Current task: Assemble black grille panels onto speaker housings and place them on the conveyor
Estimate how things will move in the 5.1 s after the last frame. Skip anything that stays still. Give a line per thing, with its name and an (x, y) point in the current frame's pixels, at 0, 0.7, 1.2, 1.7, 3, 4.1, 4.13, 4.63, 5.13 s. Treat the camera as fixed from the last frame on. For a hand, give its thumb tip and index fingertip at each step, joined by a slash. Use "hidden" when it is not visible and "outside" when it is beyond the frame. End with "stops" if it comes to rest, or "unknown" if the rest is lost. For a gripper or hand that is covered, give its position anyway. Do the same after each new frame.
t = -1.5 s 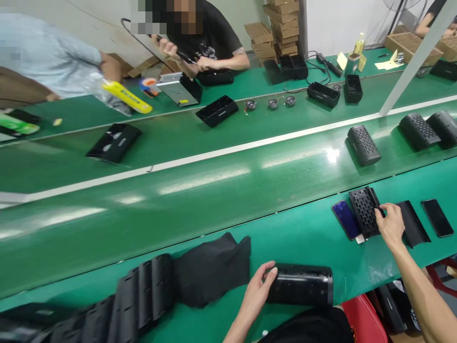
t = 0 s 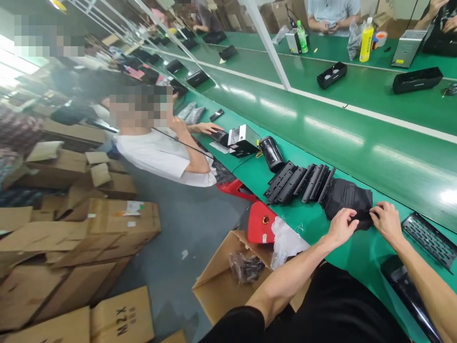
curved black grille panel: (430, 240) (430, 238) (429, 238) (426, 241) (431, 251) (418, 270) (417, 270) (413, 270) (413, 270)
black mesh fabric sheet: (351, 206) (418, 255) (431, 238) (431, 247) (443, 251) (424, 276) (424, 276) (419, 276) (418, 275)
left hand: (357, 221)/(357, 214) (410, 237)/(411, 237) (428, 238)/(422, 237) (417, 228)/(413, 227) (424, 227)/(410, 220) (395, 246)/(394, 232) (394, 246)/(393, 231) (390, 245)/(391, 233) (388, 252)/(391, 231)
right hand: (370, 212)/(368, 212) (436, 263)/(435, 261) (423, 241)/(425, 232) (447, 250)/(438, 255) outside (455, 290)/outside (456, 289)/outside (447, 288)/(453, 286) (449, 287)/(453, 284)

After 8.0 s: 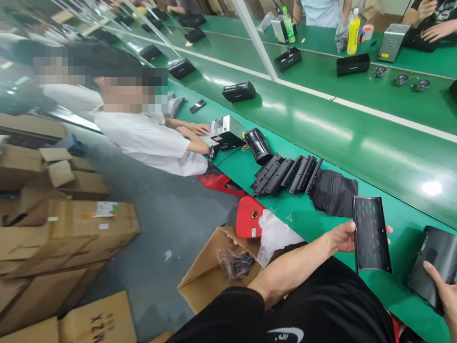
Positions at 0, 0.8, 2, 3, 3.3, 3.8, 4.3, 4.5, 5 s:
curved black grille panel: (371, 233) (383, 232) (375, 208) (403, 245) (394, 237) (388, 254) (380, 276) (377, 270) (380, 288)
black speaker housing: (434, 268) (406, 242) (392, 215) (400, 234) (394, 237) (388, 246) (388, 262) (385, 259) (389, 268)
left hand: (354, 227)/(387, 230) (375, 232)/(393, 228) (388, 215)/(377, 201) (376, 206)/(363, 198) (366, 210)/(366, 217) (374, 240)/(377, 210) (362, 251)/(365, 216) (366, 243)/(365, 219) (363, 264)/(362, 223)
right hand: (421, 258)/(455, 261) (392, 244)/(429, 216) (379, 243)/(419, 227) (429, 246)/(439, 232) (431, 240)/(437, 227) (392, 271)/(405, 234) (403, 292)/(426, 265) (404, 279)/(413, 263) (402, 292)/(421, 270)

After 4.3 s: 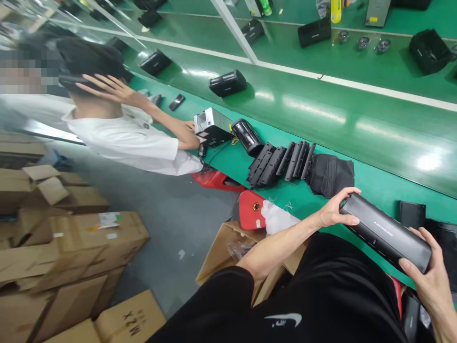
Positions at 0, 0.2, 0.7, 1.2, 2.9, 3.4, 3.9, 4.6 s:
curved black grille panel: (378, 247) (376, 242) (379, 257) (374, 240) hidden hidden hidden outside
black speaker housing: (385, 233) (383, 231) (386, 237) (380, 228) hidden hidden hidden outside
black perforated grille panel: hidden hidden hidden hidden hidden (305, 163) (310, 164) (367, 213)
left hand: (358, 225)/(361, 194) (363, 218)/(361, 196) (360, 237)/(359, 200) (359, 213)/(355, 194) (331, 191)/(336, 184) (253, 159)/(258, 161) (296, 162)/(292, 162) (363, 231)/(362, 231)
right hand: (399, 257)/(420, 231) (400, 246)/(409, 232) (399, 258)/(416, 236) (399, 244)/(405, 228) unknown

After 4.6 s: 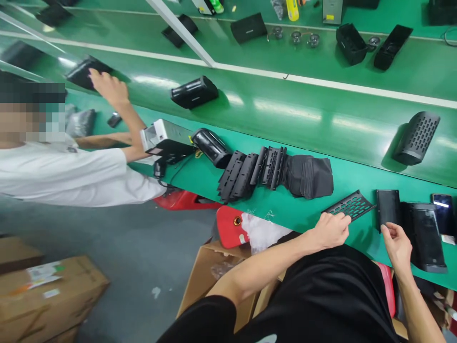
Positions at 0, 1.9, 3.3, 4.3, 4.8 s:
mesh-lined black grille panel: (388, 209) (365, 208) (361, 213) stops
left hand: (346, 227)/(345, 227) (355, 197)/(361, 197) (343, 196)/(369, 207) stops
right hand: (382, 225)/(386, 226) (401, 222)/(409, 210) (361, 211)/(366, 211) stops

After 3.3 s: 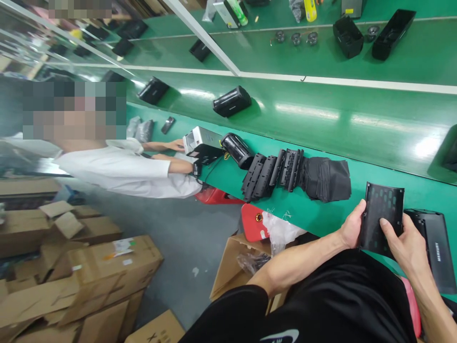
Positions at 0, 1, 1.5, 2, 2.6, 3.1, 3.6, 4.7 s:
mesh-lined black grille panel: (382, 219) (381, 219) (382, 219) (382, 220) (382, 221) (375, 219) (370, 217) (382, 222)
black speaker housing: (432, 251) (432, 251) (432, 251) (432, 251) (432, 251) (432, 251) (417, 249) (431, 251)
left hand: (362, 200)/(391, 214) (363, 200)/(391, 214) (363, 200)/(392, 215) (365, 199)/(393, 215) (372, 202)/(387, 206) (358, 195)/(387, 215) (353, 191)/(389, 213) (380, 230)/(379, 213)
right hand: (382, 219)/(387, 218) (379, 219)/(388, 216) (379, 219)/(387, 219) (378, 218)/(384, 217) (392, 205)/(389, 210) (449, 227)/(456, 224) (410, 248)/(433, 238) (379, 223)/(382, 218)

